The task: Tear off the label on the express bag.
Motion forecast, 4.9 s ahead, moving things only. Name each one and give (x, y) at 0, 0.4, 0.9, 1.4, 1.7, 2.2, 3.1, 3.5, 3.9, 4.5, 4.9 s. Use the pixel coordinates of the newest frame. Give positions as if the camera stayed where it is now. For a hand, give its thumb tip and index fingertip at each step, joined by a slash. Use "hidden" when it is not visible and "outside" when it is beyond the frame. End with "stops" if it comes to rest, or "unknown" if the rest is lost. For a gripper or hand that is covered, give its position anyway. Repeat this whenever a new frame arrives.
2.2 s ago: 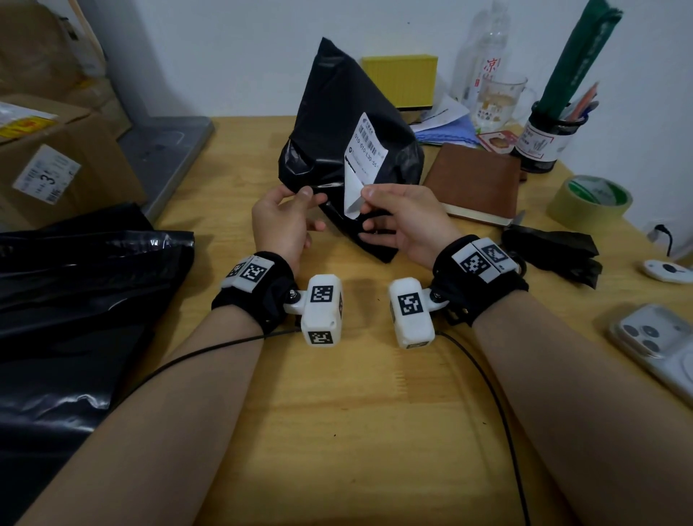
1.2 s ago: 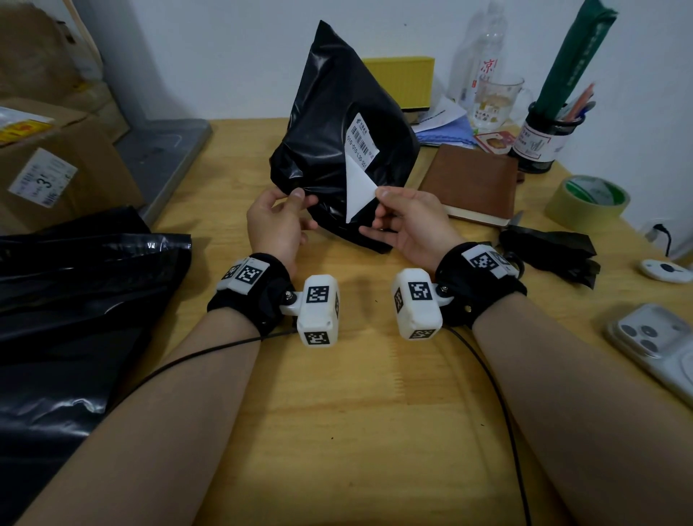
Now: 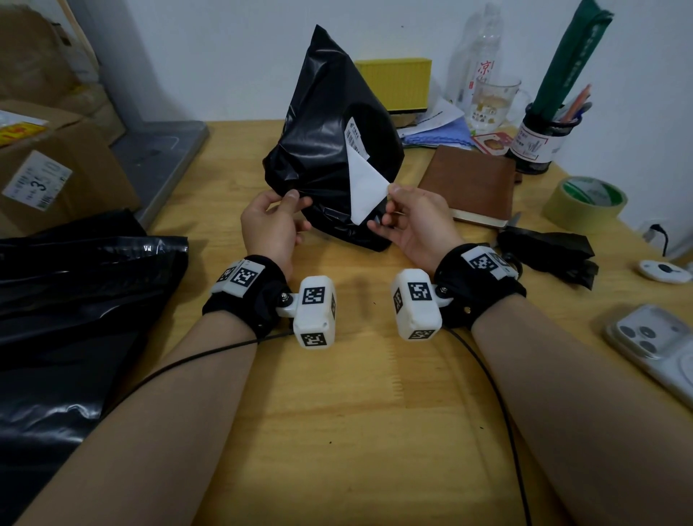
crumpled black express bag: (331, 140) (331, 140) (331, 139) (330, 142) (329, 142) (327, 143) (325, 148) stops
white shipping label: (365, 178) (366, 178) (371, 179) (374, 181) (377, 182) (378, 183) (379, 180) (384, 178) (387, 175) (394, 173) (399, 174)
left hand: (293, 194)/(291, 200) (293, 195)/(292, 201) (292, 195)/(292, 199) (292, 196)/(291, 200) (290, 197)/(289, 199) (286, 197)/(284, 199) (276, 197)/(277, 198) (276, 196)/(277, 198) (275, 196)/(276, 198) (272, 197)/(271, 199) (269, 198)/(267, 199)
right hand: (386, 192)/(384, 194) (391, 190)/(387, 192) (397, 189)/(392, 192) (403, 187)/(396, 190) (406, 187)/(400, 187) (410, 185)/(405, 191) (418, 184)/(408, 182) (428, 179)/(414, 179) (435, 179)/(420, 179) (446, 179)/(432, 176) (454, 179)/(440, 177)

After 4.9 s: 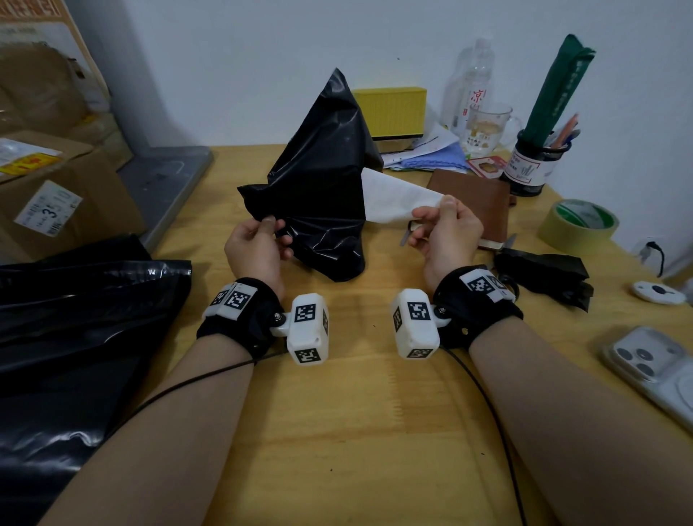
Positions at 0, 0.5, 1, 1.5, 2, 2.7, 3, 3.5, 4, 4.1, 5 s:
crumpled black express bag: (324, 179) (318, 181) (313, 179) (305, 177) (316, 217) stops
white shipping label: (396, 198) (403, 195) (406, 194) (421, 189) (414, 218) (381, 349) (392, 447) (394, 501) (396, 502) (396, 514) (404, 521)
left hand: (271, 222)/(269, 223) (268, 225)/(266, 228) (265, 225)/(264, 227) (261, 227)/(261, 224) (329, 228)/(341, 244) (351, 379)/(366, 371) (360, 456)/(368, 459) (377, 522)/(371, 499) outside/(342, 486) (373, 496)/(331, 469) outside
right hand: (449, 203)/(437, 201) (460, 202)/(445, 201) (464, 207)/(449, 205) (483, 199)/(469, 195) (495, 183)/(486, 187) (516, 389)/(491, 423) (427, 524)/outside outside outside outside outside

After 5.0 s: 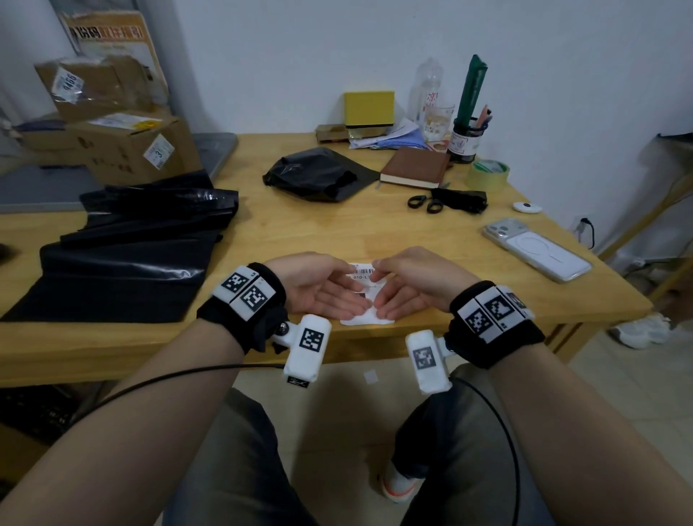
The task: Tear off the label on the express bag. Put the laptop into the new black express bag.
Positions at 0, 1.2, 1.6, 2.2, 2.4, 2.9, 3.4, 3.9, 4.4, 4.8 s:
crumpled black express bag: (318, 175) (322, 126) (368, 76) (459, 143) (459, 129) stops
flat black express bag: hidden hidden hidden hidden hidden hidden hidden (309, 144) (367, 154) (355, 151)
left hand: (355, 270)/(361, 292) (315, 135)/(322, 132) (352, 94)/(365, 99) (407, 157)/(409, 160) (377, 152)/(387, 150) (261, 198)/(238, 205) (266, 216)/(246, 222) (322, 147)/(325, 145) (356, 133)/(356, 123) (343, 105)/(349, 99)
right hand: (372, 264)/(373, 281) (363, 134)/(357, 139) (375, 113)/(373, 113) (429, 171)/(443, 185) (418, 165)/(421, 181) (331, 169)/(333, 185) (328, 176)/(329, 192) (350, 147)/(347, 153) (361, 136)/(374, 122) (368, 121)/(367, 115)

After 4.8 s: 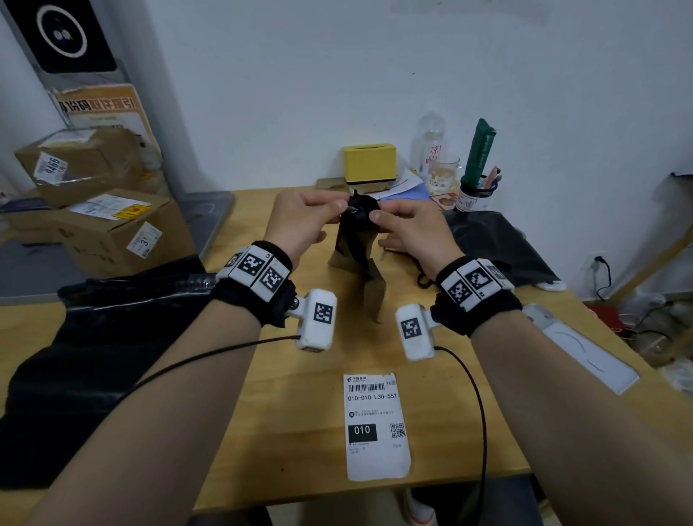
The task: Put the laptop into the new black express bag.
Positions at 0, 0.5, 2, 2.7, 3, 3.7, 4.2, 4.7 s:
flat black express bag: (358, 247) (363, 239) (320, 207) (318, 162) (313, 221) (337, 276) stops
left hand: (343, 202)/(350, 196) (340, 184)/(333, 177) (286, 141)/(295, 144) (272, 146)/(281, 140) (278, 220)/(281, 214) (264, 262)/(266, 256) (302, 281)/(303, 283) (299, 248)/(303, 254)
right hand: (372, 214)/(370, 209) (396, 192)/(392, 174) (354, 239)/(365, 214) (382, 174)/(367, 158) (381, 237)/(376, 232) (415, 291)/(395, 297) (365, 285)/(365, 287) (353, 254)/(353, 257)

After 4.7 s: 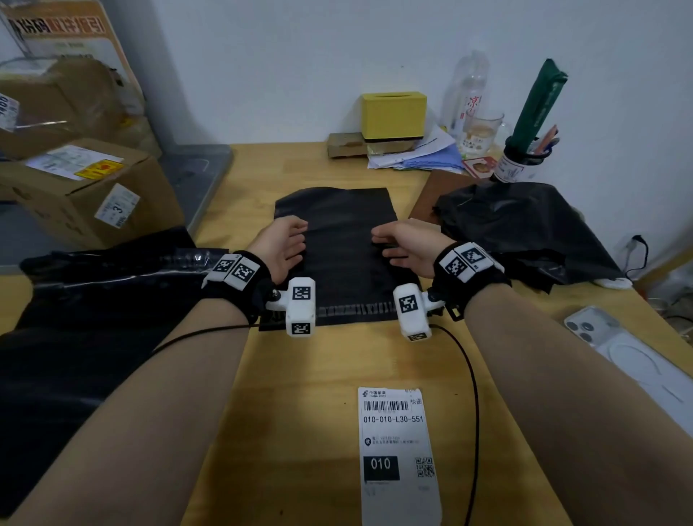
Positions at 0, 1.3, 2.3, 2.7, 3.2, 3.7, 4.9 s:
crumpled black express bag: (520, 229) (565, 204) (556, 213) (593, 283) stops
flat black express bag: (339, 255) (339, 255) (339, 255) (339, 255) (325, 263) (313, 262) (319, 258)
brown leather notebook: (435, 194) (435, 194) (380, 159) (359, 168) (388, 220) (383, 223) (386, 227)
left hand: (307, 222)/(311, 228) (425, 205)/(414, 207) (339, 174)/(336, 181) (345, 206)/(342, 216) (338, 316)/(349, 293) (359, 320)/(359, 296) (373, 301)/(357, 298)
right hand: (372, 232)/(371, 234) (479, 191)/(478, 200) (455, 189)/(453, 206) (396, 182)/(388, 191) (418, 237)/(391, 247) (411, 241)/(385, 253) (415, 248)/(401, 256)

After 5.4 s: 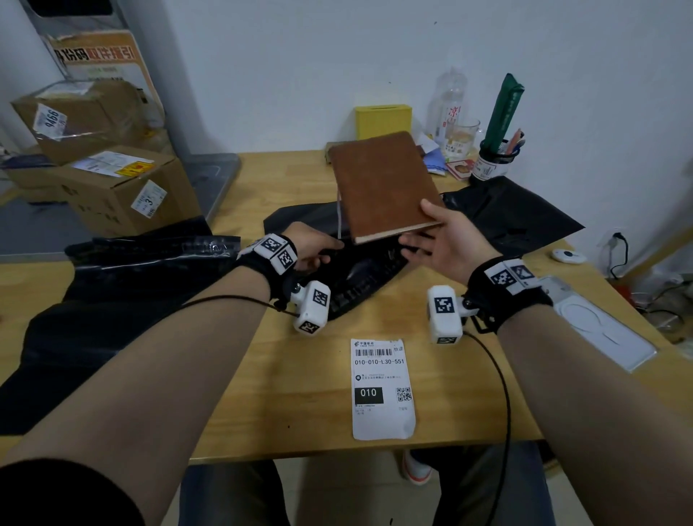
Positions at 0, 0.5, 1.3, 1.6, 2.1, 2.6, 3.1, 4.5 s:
flat black express bag: (330, 249) (314, 219) (305, 212) (312, 212) (333, 217) (331, 224) (328, 226) (347, 209)
brown leather notebook: (384, 187) (417, 253) (392, 267) (383, 268) (355, 273) (338, 283) (338, 283) (350, 209)
left hand: (342, 247)/(335, 252) (338, 240)/(330, 244) (355, 238)/(349, 240) (357, 235)/(354, 235) (357, 242)/(355, 239) (304, 245)/(300, 236) (286, 272)/(261, 267) (276, 203)/(283, 211)
right hand: (418, 204)/(411, 212) (467, 220)/(455, 230) (440, 245)/(440, 261) (423, 251)/(430, 262) (381, 268)/(388, 274) (391, 250)/(398, 265) (388, 264)/(394, 279) (407, 198)/(403, 203)

